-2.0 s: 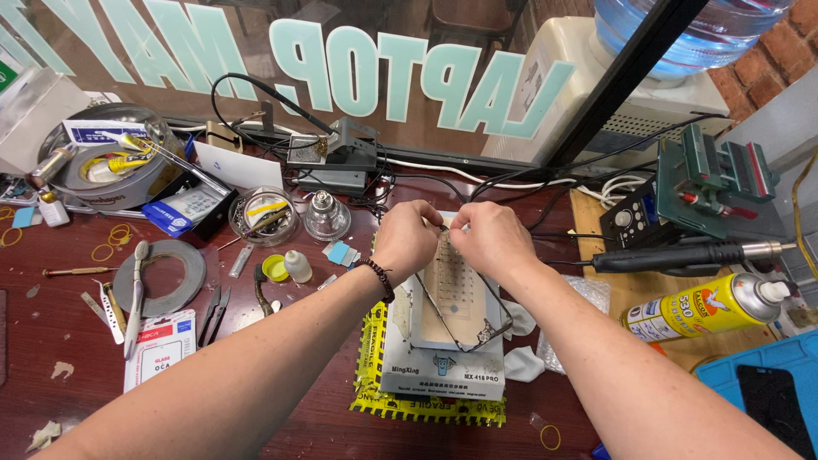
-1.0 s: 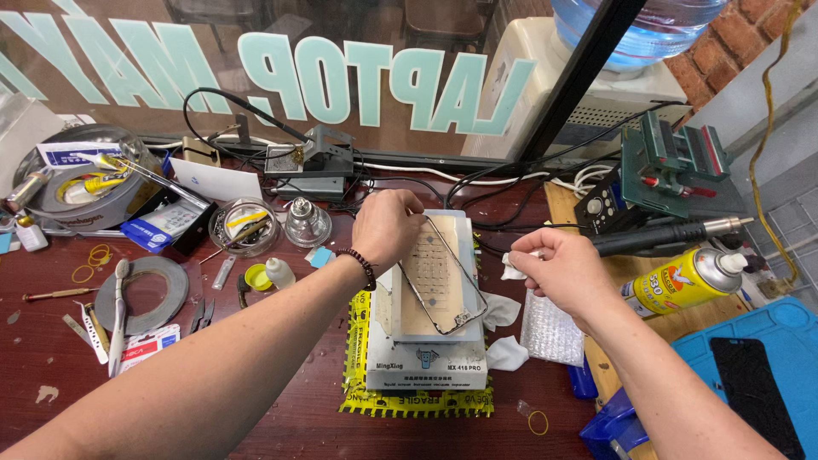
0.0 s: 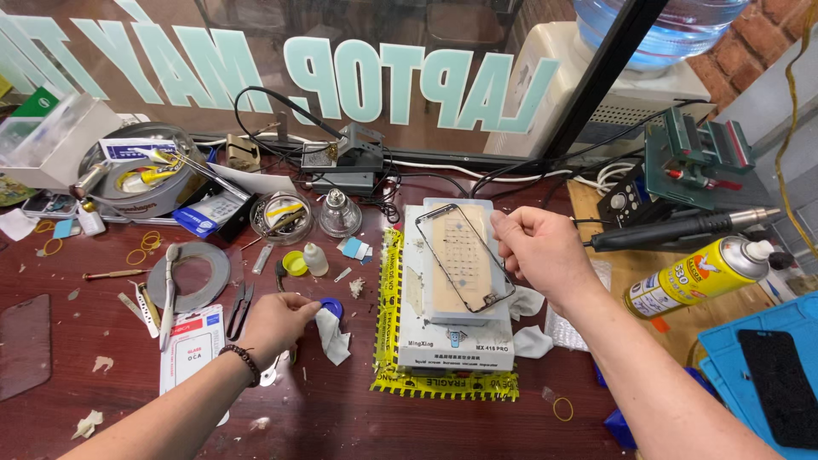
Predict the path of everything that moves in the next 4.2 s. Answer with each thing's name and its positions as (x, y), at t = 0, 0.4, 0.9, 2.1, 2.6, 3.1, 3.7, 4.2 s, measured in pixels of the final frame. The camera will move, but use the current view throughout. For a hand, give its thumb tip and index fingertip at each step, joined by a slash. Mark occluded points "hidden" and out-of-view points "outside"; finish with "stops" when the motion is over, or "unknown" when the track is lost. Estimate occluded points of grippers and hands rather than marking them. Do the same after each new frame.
slim metal craft knife: hidden hidden hidden (538, 218) (487, 238) (473, 241) (509, 232) (491, 250)
left hand: (314, 308)/(309, 315) (314, 286)/(315, 290) (389, 256)/(387, 261) (513, 186)/(512, 204) (474, 207)/(473, 215) (437, 186)/(441, 212) (502, 268)/(451, 187) (492, 263)/(452, 196)
right hand: (492, 218)/(497, 241) (561, 233)/(558, 237) (528, 322)/(526, 325) (552, 232)/(533, 238) (487, 259)/(479, 257) (477, 251)/(465, 233) (514, 243)/(509, 229) (501, 256)/(494, 246)

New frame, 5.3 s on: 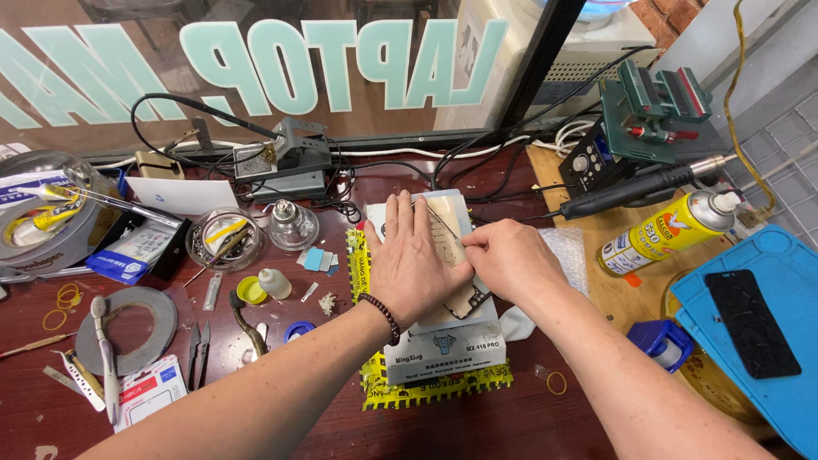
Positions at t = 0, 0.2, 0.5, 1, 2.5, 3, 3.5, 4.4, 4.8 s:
slim metal craft knife: (460, 243) (457, 240) (457, 240) (457, 239) (463, 245) (460, 243) (460, 243) (490, 255) (503, 271)
right hand: (470, 250)/(466, 241) (469, 248)/(465, 239) (470, 250)/(465, 241) (467, 249)/(461, 239) (478, 254)/(467, 241) (475, 249)/(464, 238) (473, 248)/(463, 238) (494, 265)/(488, 251) (488, 288)/(495, 261)

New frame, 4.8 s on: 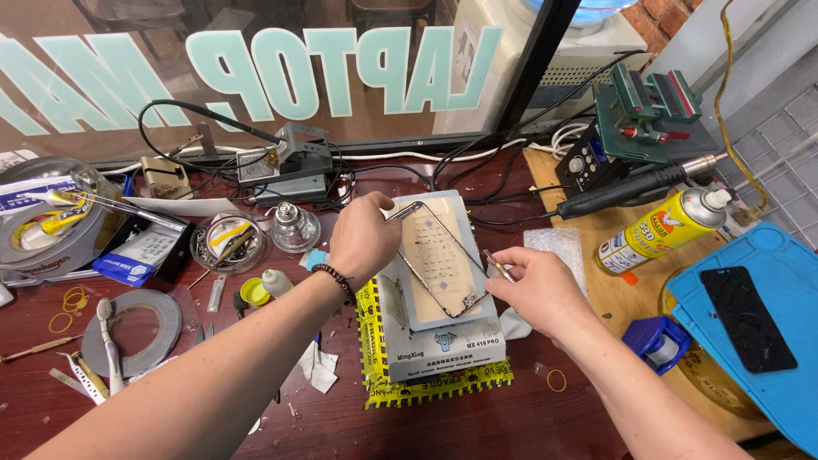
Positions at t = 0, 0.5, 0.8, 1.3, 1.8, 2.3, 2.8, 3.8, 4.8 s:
thin black phone screen bezel frame: (436, 258) (418, 248) stops
slim metal craft knife: (501, 268) (478, 252) (458, 253) stops
left hand: (398, 221)/(387, 204) (437, 247)/(403, 191) (467, 275)/(411, 196) stops
right hand: (486, 285)/(493, 259) (475, 266)/(471, 250) (466, 263)/(460, 250) (467, 262)/(460, 251) (471, 262)/(460, 251) (466, 257)/(457, 247) (471, 246)/(460, 242) (467, 264)/(459, 249) (468, 263)/(461, 251)

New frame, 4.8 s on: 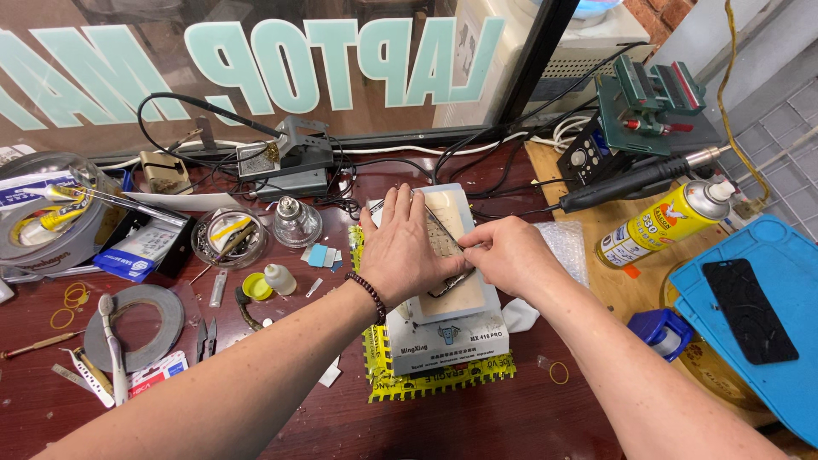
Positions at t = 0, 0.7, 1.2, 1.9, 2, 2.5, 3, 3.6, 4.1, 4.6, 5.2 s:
slim metal craft knife: (460, 248) (454, 240) (459, 245) (444, 228) (450, 233) (480, 259) (483, 264) (482, 264) (464, 251) (461, 249) (458, 244)
left hand: (469, 268)/(413, 191) (468, 269)/(415, 193) (470, 270)/(413, 191) (468, 266)/(413, 188) (469, 270)/(414, 191) (470, 265)/(420, 188) (460, 291)/(455, 281) (458, 291)/(457, 287) stops
right hand: (472, 256)/(465, 244) (467, 248)/(458, 235) (466, 253)/(461, 241) (456, 237)/(450, 224) (472, 210)/(466, 197) (488, 270)/(475, 258) (490, 273)/(480, 258) (485, 270)/(476, 260) (477, 257)/(464, 246) (474, 255)/(465, 244) (471, 247)/(458, 239)

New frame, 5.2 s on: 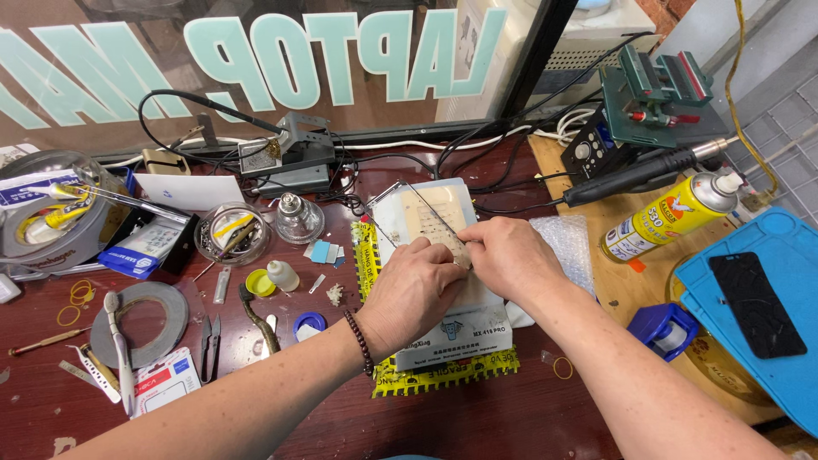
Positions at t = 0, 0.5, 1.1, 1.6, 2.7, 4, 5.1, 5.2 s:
thin black phone screen bezel frame: (423, 236) (420, 235) (419, 235) (420, 233) (422, 238) (407, 271) stops
slim metal craft knife: (460, 239) (451, 230) (447, 227) hidden hidden (439, 223) (437, 221) (442, 214)
left hand: (455, 288)/(461, 279) (456, 288)/(463, 279) (452, 288)/(461, 278) (452, 289)/(462, 280) (445, 235)/(450, 232) (410, 222)/(415, 215) (409, 227)/(415, 222) (410, 227)/(414, 222)
right hand: (473, 242)/(460, 234) (465, 235)/(454, 230) (461, 232)/(449, 224) (453, 225)/(444, 216) (507, 237)/(513, 207) (450, 227)/(442, 219) (454, 224)/(442, 221) (450, 220)/(445, 210)

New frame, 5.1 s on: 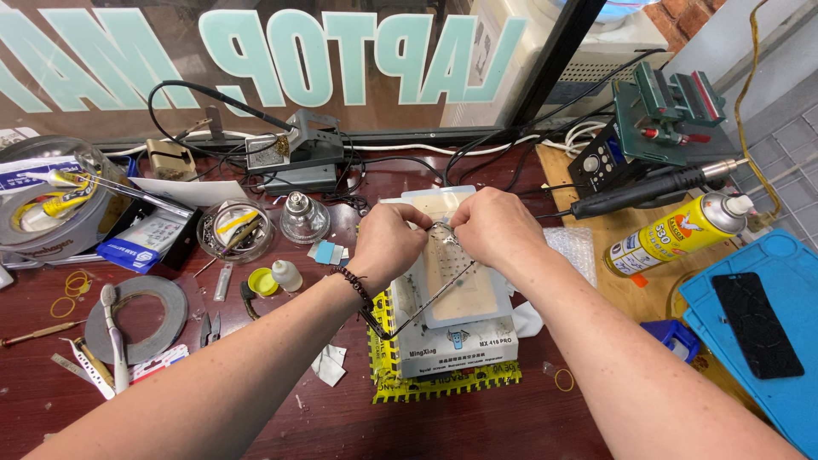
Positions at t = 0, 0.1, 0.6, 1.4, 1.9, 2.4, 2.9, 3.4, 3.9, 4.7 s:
slim metal craft knife: (451, 229) (457, 223) (449, 232) (444, 228) (474, 229) (472, 251) (463, 248) (473, 257) (471, 258) (466, 253)
left hand: (421, 233)/(428, 228) (423, 234)/(427, 228) (424, 234)/(427, 229) (425, 236)/(428, 229) (428, 235)/(428, 231) (446, 248)/(440, 221) stops
right hand: (468, 233)/(456, 229) (465, 228)/(459, 218) (460, 236)/(449, 230) (458, 232)/(446, 227) (484, 241)/(471, 228) (481, 265)/(466, 249) (479, 253)/(465, 242) (479, 265)/(473, 252) (480, 260)/(474, 251) (479, 257)/(467, 248)

